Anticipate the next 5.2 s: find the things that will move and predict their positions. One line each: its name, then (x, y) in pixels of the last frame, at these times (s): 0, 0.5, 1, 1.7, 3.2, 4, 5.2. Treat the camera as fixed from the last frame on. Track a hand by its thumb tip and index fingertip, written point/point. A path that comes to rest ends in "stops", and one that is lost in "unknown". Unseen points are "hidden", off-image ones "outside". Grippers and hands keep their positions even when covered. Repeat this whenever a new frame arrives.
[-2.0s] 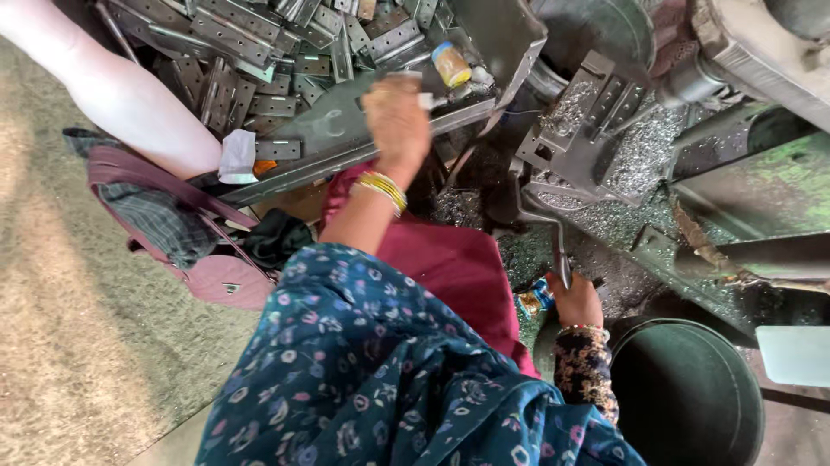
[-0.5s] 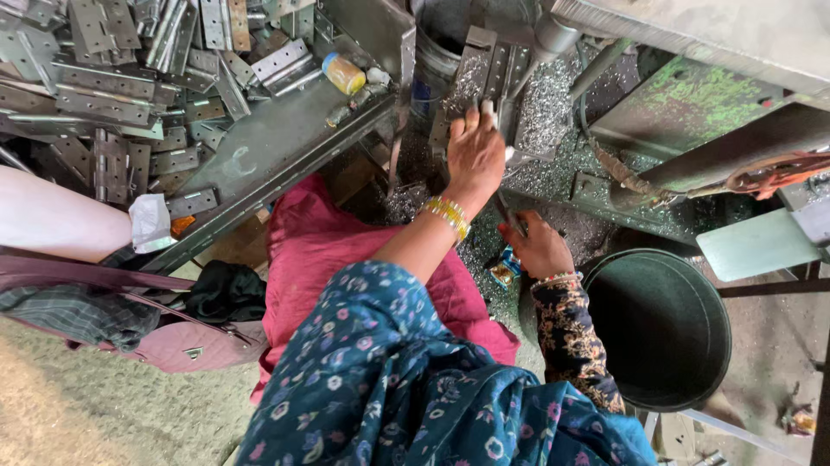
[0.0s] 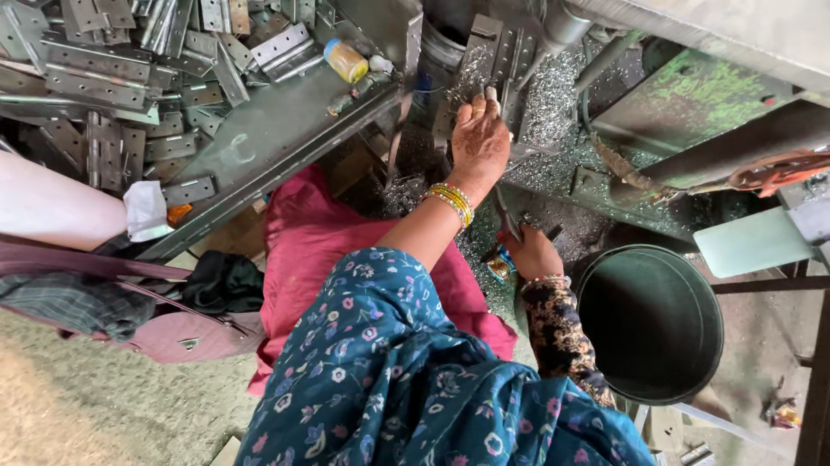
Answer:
steel hinge with holes: (514, 67) (516, 48) (510, 69) (498, 103) (507, 78) (512, 60) hidden
left hand: (501, 135)/(494, 121) (501, 115)/(495, 103) (502, 94)/(501, 77) (501, 150)/(487, 119) (501, 112)/(493, 105) (508, 89)/(500, 87) (382, 101)/(393, 92)
right hand: (497, 242)/(507, 244) (496, 244)/(506, 250) (492, 247)/(496, 250) (533, 206)/(547, 203) (489, 244)/(501, 251) (497, 244)/(506, 246) (537, 196)/(545, 199)

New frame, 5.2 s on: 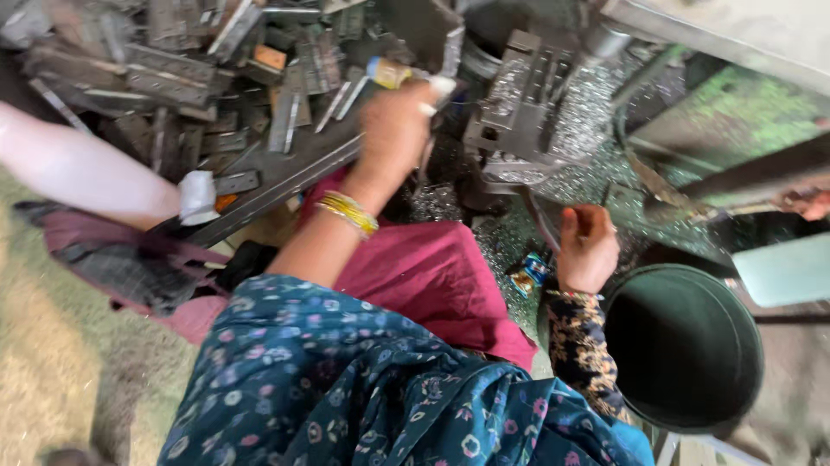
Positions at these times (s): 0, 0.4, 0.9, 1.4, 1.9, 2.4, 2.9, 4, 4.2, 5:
bent metal lever handle: (538, 217) (535, 222) (535, 221) (529, 224) (522, 236) (522, 236) (540, 225) (522, 232) (530, 227) (533, 232)
steel hinge with holes: (425, 88) (536, 126) (547, 89) (540, 92) (543, 87) (545, 74) (535, 125) (530, 111) (539, 101) (546, 77)
left hand: (419, 110)/(430, 102) (526, 160)/(522, 130) (536, 153)/(523, 124) (534, 128)/(532, 106) (539, 114)/(535, 89) (542, 104)/(540, 83) (511, 163)/(517, 135) (530, 135)/(527, 120) (537, 127)/(532, 110) (540, 109)/(534, 96)
right hand: (567, 209)/(576, 213) (550, 221)/(561, 220) (533, 237)/(548, 234) (525, 251)/(543, 261) (519, 259)/(529, 262) (511, 261)/(526, 267) (567, 212)/(582, 209) (514, 257)/(524, 263) (527, 256)/(544, 265) (532, 254)/(551, 263)

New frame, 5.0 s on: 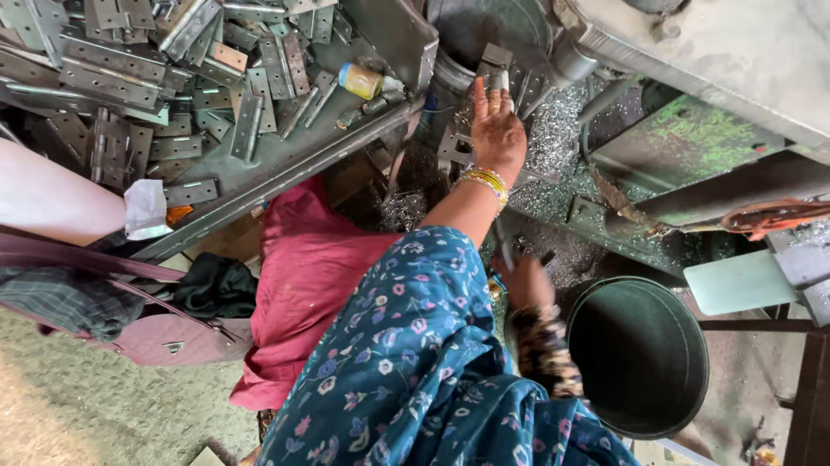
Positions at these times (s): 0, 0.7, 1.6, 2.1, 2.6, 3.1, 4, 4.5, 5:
bent metal lever handle: (501, 241) (517, 229) (508, 237) (495, 251) (495, 244) (500, 236) (504, 230) (497, 239) (505, 233)
steel hinge with holes: (246, 126) (250, 119) (520, 94) (519, 87) (514, 106) (520, 92) (505, 146) (511, 128) (516, 105)
left hand: (509, 122)/(503, 109) (255, 124)/(250, 114) (513, 147)/(505, 142) (508, 144)/(504, 128) (508, 131)/(504, 122) (509, 116)/(508, 104) (490, 172)/(483, 162) (506, 151)/(498, 145) (506, 134)/(501, 130)
right hand: (499, 263)/(517, 272) (516, 246)/(533, 239) (496, 260)/(517, 263) (490, 267)/(504, 277) (488, 268)/(504, 277) (492, 264)/(508, 271) (499, 247)/(519, 250) (496, 269)/(507, 267) (499, 267)/(510, 268)

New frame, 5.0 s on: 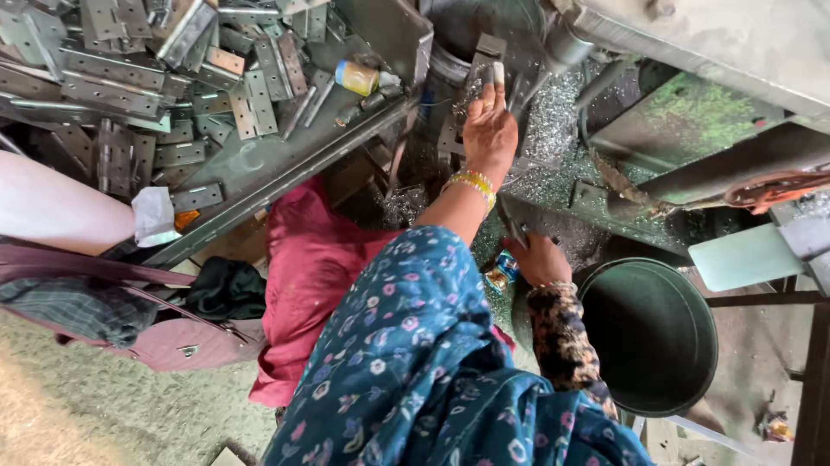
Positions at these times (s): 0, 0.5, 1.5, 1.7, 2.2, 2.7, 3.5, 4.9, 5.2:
steel hinge with holes: hidden hidden hidden (316, 92) (509, 93) (515, 77) (514, 80) (510, 108) (506, 109)
left hand: (505, 123)/(499, 119) (508, 109)/(500, 97) (256, 111)/(252, 107) (309, 111)/(307, 108) (495, 157)/(490, 151) (499, 136)/(493, 126) (506, 111)/(503, 95) (506, 140)/(497, 137) (502, 142)/(496, 137)

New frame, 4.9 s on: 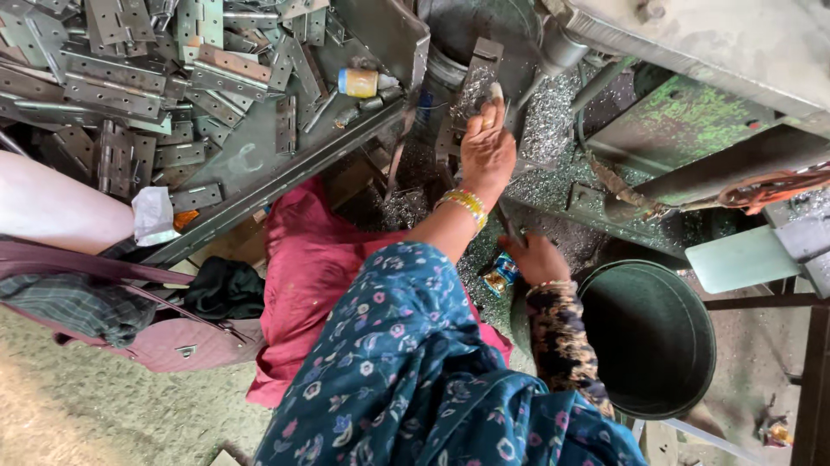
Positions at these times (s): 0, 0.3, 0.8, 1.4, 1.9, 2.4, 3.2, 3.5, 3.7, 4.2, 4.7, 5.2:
bent metal lever handle: (507, 223) (501, 229) (505, 226) (501, 235) (510, 227) (509, 223) (501, 219) (504, 218) (507, 215) (503, 213) (500, 220) (490, 236)
steel hinge with holes: (507, 111) (503, 113) (509, 91) (507, 89) (510, 85) (510, 82) hidden hidden hidden hidden hidden hidden
steel hinge with holes: hidden hidden hidden hidden hidden hidden hidden hidden hidden (241, 122) (491, 128) (514, 84)
narrow folded steel hinge: (287, 123) (287, 123) (287, 123) (287, 123) (287, 123) (287, 123) (311, 110) (320, 106) (320, 106) hidden hidden hidden
left hand: (503, 143)/(495, 140) (500, 145)/(494, 140) (501, 122)/(495, 120) (501, 112)/(495, 105) (498, 111)/(492, 99) (499, 113)/(493, 103) (283, 109)/(275, 101) (268, 114)/(261, 105) (280, 128)/(239, 107) (250, 131)/(249, 129) (494, 151)/(492, 136) (496, 146)/(489, 135)
right hand: (499, 246)/(516, 254) (498, 251)/(510, 260) (496, 256)/(507, 262) (498, 256)/(517, 264) (504, 252)/(519, 256) (505, 251)/(525, 260) (503, 251)/(521, 257) (503, 245)/(522, 248) (504, 240)/(525, 240) (503, 231)/(521, 221) (498, 239)/(515, 230) (486, 258)/(498, 264)

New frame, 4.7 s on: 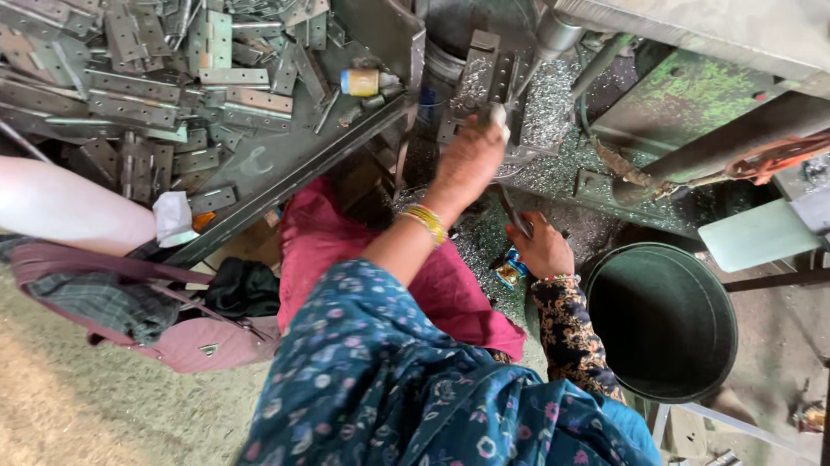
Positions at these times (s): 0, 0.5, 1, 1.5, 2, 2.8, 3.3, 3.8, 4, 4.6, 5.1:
bent metal lever handle: (508, 210) (499, 227) (505, 225) (510, 220) (510, 222) (507, 210) (511, 211) (506, 218) (502, 229) (515, 220) (508, 230)
steel hinge with holes: (494, 119) (514, 75) (515, 78) (515, 67) (511, 74) (514, 69) (501, 114) (499, 112) (505, 112) (504, 83) (511, 72)
left hand: (498, 142)/(495, 127) (500, 137)/(492, 127) (497, 126)/(496, 106) (498, 112)/(498, 97) (503, 107)/(501, 84) (530, 115)/(528, 99) (499, 143)/(489, 134) (508, 137)/(492, 120) (501, 138)/(491, 120) (505, 110)/(501, 99) (504, 104)/(498, 87)
right hand: (507, 229)/(524, 219) (496, 250)/(509, 256) (500, 248)/(516, 257) (509, 250)/(515, 255) (507, 252)/(511, 253) (518, 221)/(525, 220) (511, 224)/(528, 218) (506, 244)/(518, 251) (495, 251)/(507, 261) (508, 249)/(521, 255) (506, 251)/(524, 256)

